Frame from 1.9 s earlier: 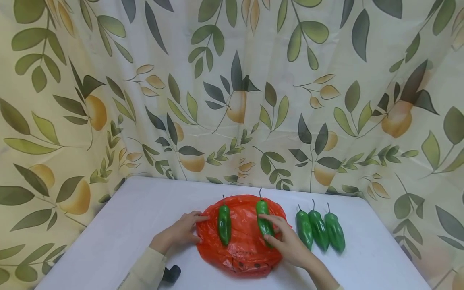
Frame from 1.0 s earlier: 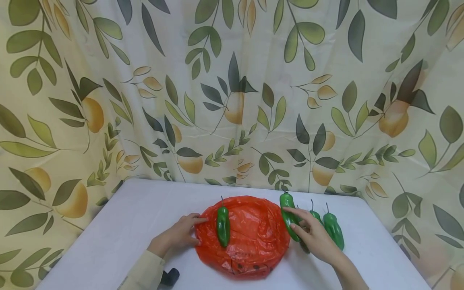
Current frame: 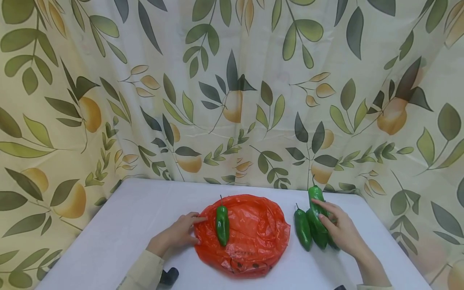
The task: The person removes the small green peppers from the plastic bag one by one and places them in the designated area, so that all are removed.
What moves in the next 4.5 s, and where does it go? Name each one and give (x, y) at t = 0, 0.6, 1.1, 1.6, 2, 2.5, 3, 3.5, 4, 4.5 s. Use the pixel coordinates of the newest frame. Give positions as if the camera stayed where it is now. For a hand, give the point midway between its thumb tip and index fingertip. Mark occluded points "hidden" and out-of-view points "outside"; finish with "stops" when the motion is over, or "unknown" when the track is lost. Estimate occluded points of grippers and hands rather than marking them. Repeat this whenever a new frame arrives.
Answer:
small green pepper: (318, 206) (337, 210) (346, 222) (349, 227) (347, 231) stops
right hand: (323, 208) (342, 209) (351, 216) (355, 221) (354, 224) (353, 225) (353, 223) (351, 223) (350, 222) (347, 215)

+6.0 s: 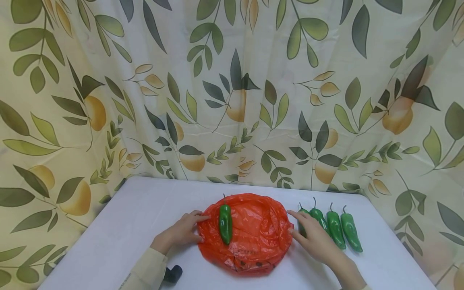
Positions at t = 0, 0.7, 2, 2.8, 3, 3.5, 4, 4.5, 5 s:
small green pepper: (225, 224) (225, 224) (225, 223) (233, 218) (239, 218) (263, 217) (295, 213) (322, 208) (350, 206)
right hand: (295, 222) (275, 231) (231, 230) (237, 224) (246, 225) (270, 224) (300, 218) (326, 213) (355, 211)

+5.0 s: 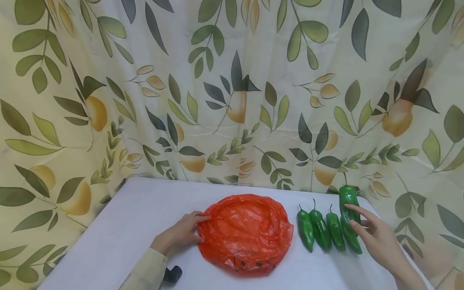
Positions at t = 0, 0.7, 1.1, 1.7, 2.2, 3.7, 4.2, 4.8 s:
small green pepper: (350, 208) (364, 216) (369, 222) (366, 234) stops
right hand: (355, 212) (373, 210) (378, 215) (373, 228) (371, 231) (378, 235) (379, 227) (369, 218)

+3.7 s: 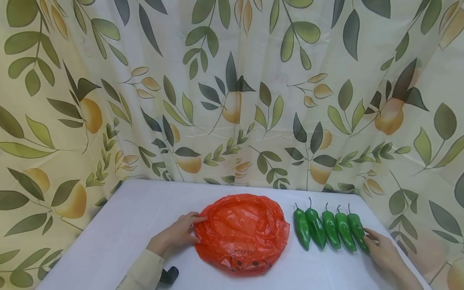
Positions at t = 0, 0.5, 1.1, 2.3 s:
left hand: (213, 230) (213, 230) (213, 228) (213, 218)
right hand: (373, 232) (374, 225) (363, 216) (321, 208)

